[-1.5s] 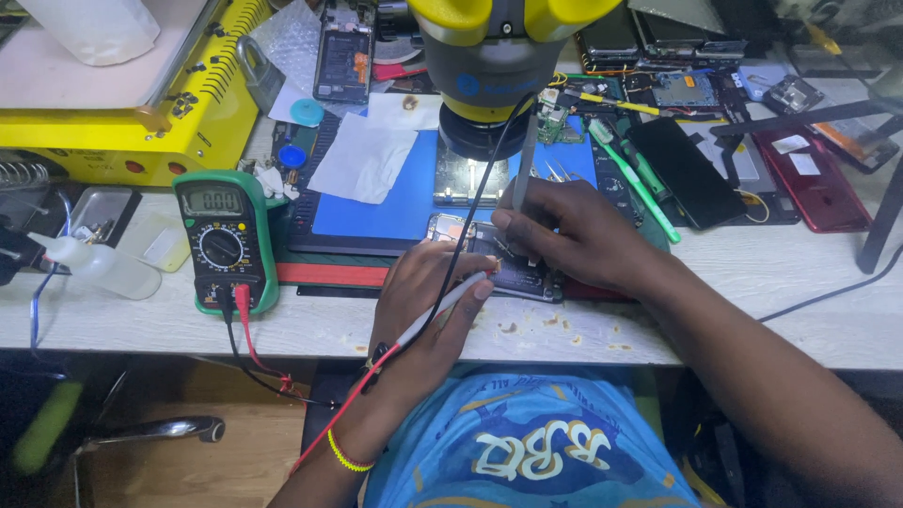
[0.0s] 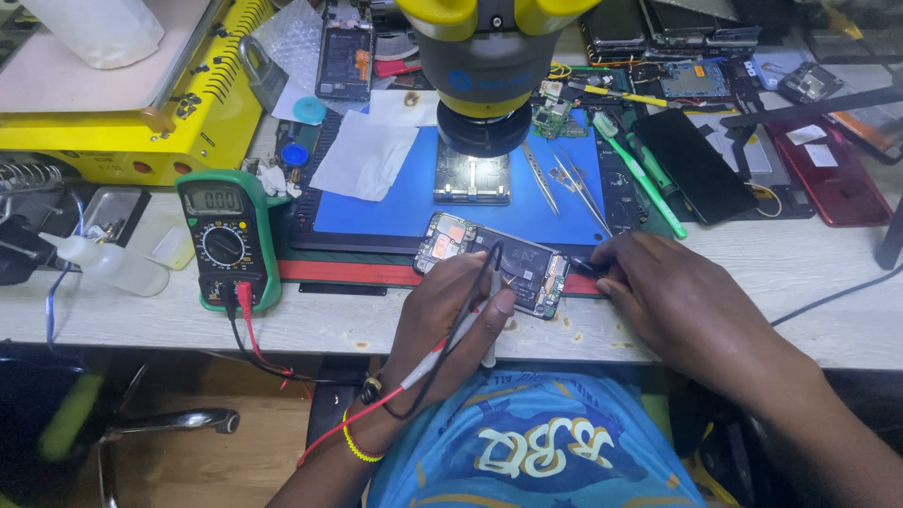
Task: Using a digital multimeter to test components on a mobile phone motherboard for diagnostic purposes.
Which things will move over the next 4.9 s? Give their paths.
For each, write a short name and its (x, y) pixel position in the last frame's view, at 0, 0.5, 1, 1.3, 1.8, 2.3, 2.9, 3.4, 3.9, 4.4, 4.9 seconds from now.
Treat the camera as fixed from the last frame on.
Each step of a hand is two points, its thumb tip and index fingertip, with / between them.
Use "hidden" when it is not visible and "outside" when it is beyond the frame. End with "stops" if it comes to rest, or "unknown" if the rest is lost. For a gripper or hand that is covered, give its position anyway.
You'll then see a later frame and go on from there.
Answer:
grey multimeter probe with red lead: (440, 350) (433, 361) (450, 354) (454, 349) (459, 348) (459, 348) (465, 347) stops
grey multimeter probe with black lead: (494, 313) (490, 313) (498, 315) (506, 304) (509, 304) (509, 305) (515, 303) stops
black USB charging cable: (793, 313) (862, 287) (798, 307) (776, 308) (770, 308) (763, 309) (754, 307) (755, 303) stops
left hand: (505, 294)/(503, 299) (499, 299)/(501, 306) (518, 297)/(511, 305) (524, 298)/(508, 309) (517, 299)/(515, 303) (516, 296)/(516, 304) (528, 302)/(522, 304) (528, 297)/(518, 313) (524, 297)/(514, 309) stops
right hand: (602, 291)/(601, 267) (661, 273)/(654, 248) (609, 309)/(618, 300) (596, 302)/(605, 296) (594, 307)/(605, 304) (588, 305)/(602, 303) (580, 297)/(589, 295) (575, 288)/(577, 282) stops

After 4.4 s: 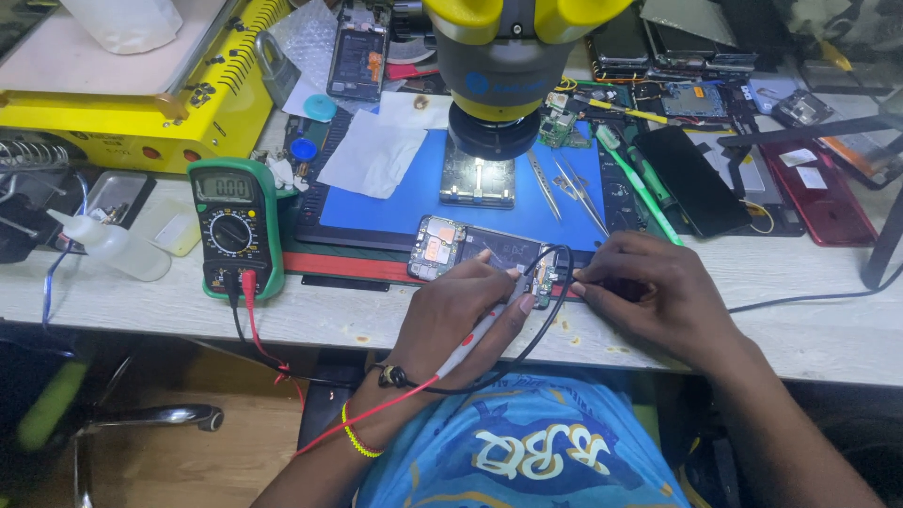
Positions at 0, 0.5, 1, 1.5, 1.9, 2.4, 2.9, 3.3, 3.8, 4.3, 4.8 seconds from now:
grey multimeter probe with red lead: (471, 341) (469, 341) (461, 339) (428, 343) (433, 344) (460, 346) (460, 346) (459, 348) (385, 349) (418, 334) (418, 333)
grey multimeter probe with black lead: (516, 298) (516, 297) (510, 293) (485, 304) (491, 310) (511, 296) (510, 298) (511, 297) (449, 306) (475, 312) (474, 311)
black USB charging cable: (748, 306) (747, 307) (740, 308) (728, 306) stops
left hand: (528, 295)/(517, 310) (524, 294)/(514, 309) (521, 290)/(517, 302) (487, 285)/(498, 307) (500, 293)/(501, 303) (519, 294)/(513, 305) (524, 295)/(516, 304) (521, 298)/(514, 307) (439, 265)/(463, 294) (489, 275)/(495, 311) (486, 275)/(494, 309)
right hand: (580, 288)/(574, 281) (575, 292)/(576, 285) (568, 288)/(576, 280) (499, 353)/(496, 326) (511, 334)/(510, 326) (539, 300)/(540, 286) stops

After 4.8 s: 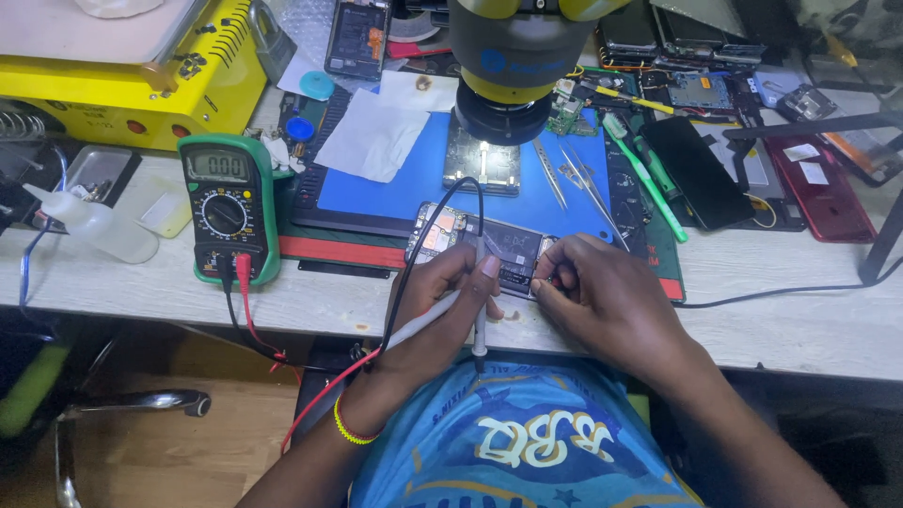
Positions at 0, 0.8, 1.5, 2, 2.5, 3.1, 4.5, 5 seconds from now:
grey multimeter probe with red lead: (423, 320) (410, 320) (472, 308) (469, 326) (478, 325) stops
grey multimeter probe with black lead: (481, 299) (474, 281) (588, 200) stops
thin phone flex ribbon cable: (514, 288) (503, 204) stops
left hand: (495, 262)/(501, 297) (471, 245)/(490, 270) (531, 275)/(527, 253) (535, 290)/(521, 287) (536, 296)/(527, 286) stops
right hand: (537, 288)/(546, 280) (549, 207)/(557, 198) (555, 239)/(551, 249) (557, 245)/(555, 256) (554, 246)/(549, 248) stops

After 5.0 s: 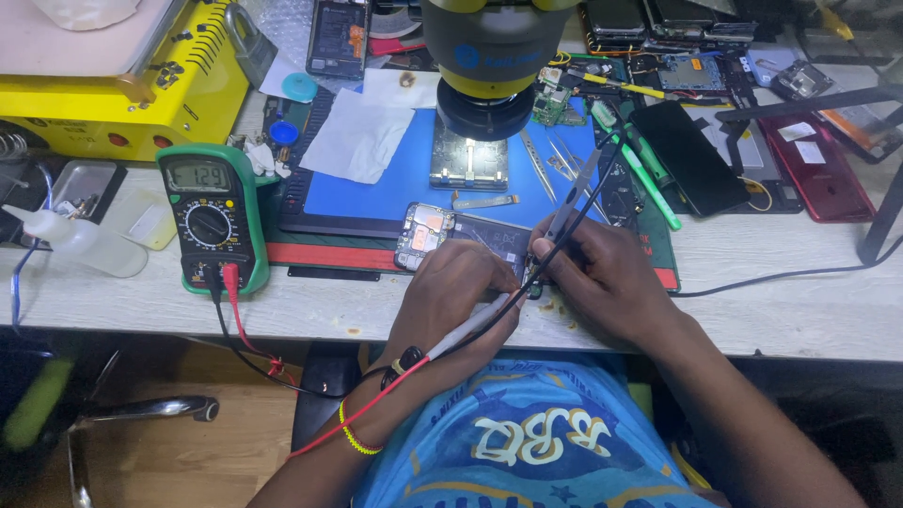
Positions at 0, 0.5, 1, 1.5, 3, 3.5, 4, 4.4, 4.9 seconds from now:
grey multimeter probe with red lead: (467, 327) (468, 328) (467, 328) (468, 327) (469, 328) (468, 328) (469, 327) (434, 333) (342, 330)
grey multimeter probe with black lead: (573, 198) (572, 200) (570, 200) (571, 198) (570, 199) (570, 198) (571, 198) (490, 267) (400, 255)
left hand: (526, 294)/(514, 285) (533, 291)/(512, 286) (527, 292)/(513, 288) (527, 292)/(511, 288) (528, 294)/(514, 288) (523, 296)/(512, 289) (523, 295)/(513, 291) (498, 279)/(498, 272) (395, 242)/(420, 259)
right hand: (537, 246)/(532, 248) (538, 246)/(533, 246) (538, 244)/(533, 246) (536, 245)/(531, 247) (537, 244)/(532, 244) (540, 245)/(532, 246) (537, 246)/(534, 247) (508, 295)/(521, 299) (515, 205)/(517, 195)

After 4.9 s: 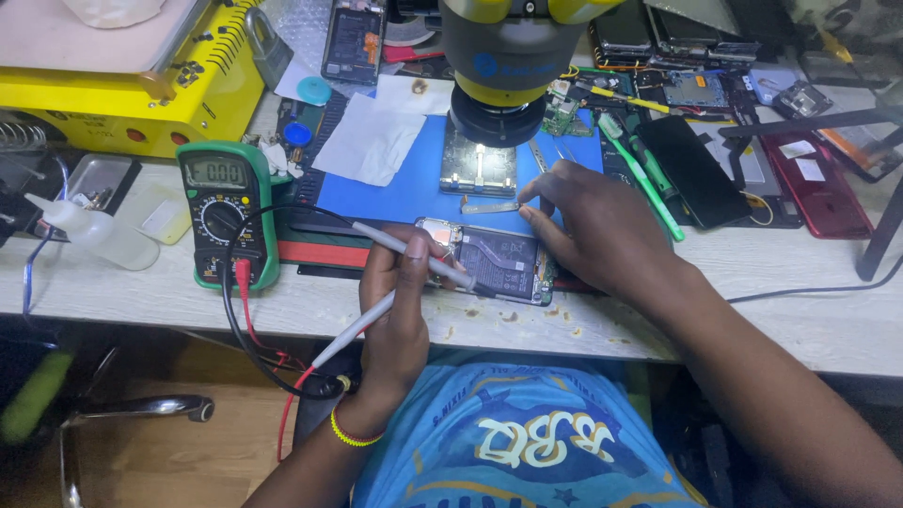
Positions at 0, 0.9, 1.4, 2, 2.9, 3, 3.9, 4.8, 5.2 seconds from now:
grey multimeter probe with red lead: (357, 327) (335, 329) (352, 320) (408, 329) (430, 342) (430, 343) (437, 354) stops
grey multimeter probe with black lead: (416, 255) (414, 270) (440, 287) (479, 291) (495, 295) (497, 295) (504, 303) stops
thin phone flex ribbon cable: (492, 207) (491, 205) (497, 269) (515, 284) (525, 287) stops
left hand: (413, 242)/(435, 260) (409, 249)/(429, 272) (442, 273)/(458, 303) (495, 280)/(494, 316) (513, 284)/(516, 308) (515, 289)/(518, 311) (523, 303)/(529, 310) (527, 303)/(528, 312) (531, 305)/(531, 311)
right hand: (527, 211)/(529, 201) (527, 215)/(525, 208) (541, 283)/(535, 284) (540, 289)/(539, 268) (538, 281)/(534, 256) (537, 283)/(534, 256) (539, 282)/(539, 259) stops

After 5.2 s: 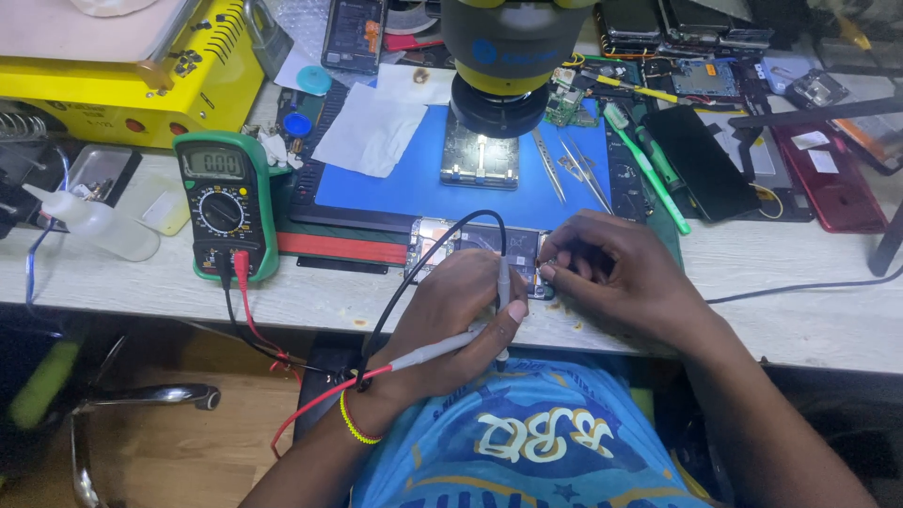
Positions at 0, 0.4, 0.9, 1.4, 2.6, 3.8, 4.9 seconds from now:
grey multimeter probe with red lead: (436, 349) (436, 353) (438, 354) (441, 351) (444, 351) (443, 350) (416, 379)
grey multimeter probe with black lead: (504, 302) (505, 302) (507, 304) (507, 300) (508, 303) (508, 302) (468, 295)
left hand: (527, 301)/(528, 307) (525, 303)/(528, 304) (529, 306)/(529, 307) (526, 305)/(525, 310) (528, 306)/(527, 314) (529, 302)/(528, 304) (489, 299)/(485, 302)
right hand: (543, 274)/(542, 252) (542, 277)/(540, 254) (537, 281)/(541, 259) (549, 277)/(545, 262) (549, 288)/(538, 279) (545, 298)/(545, 295) (489, 333)/(484, 318)

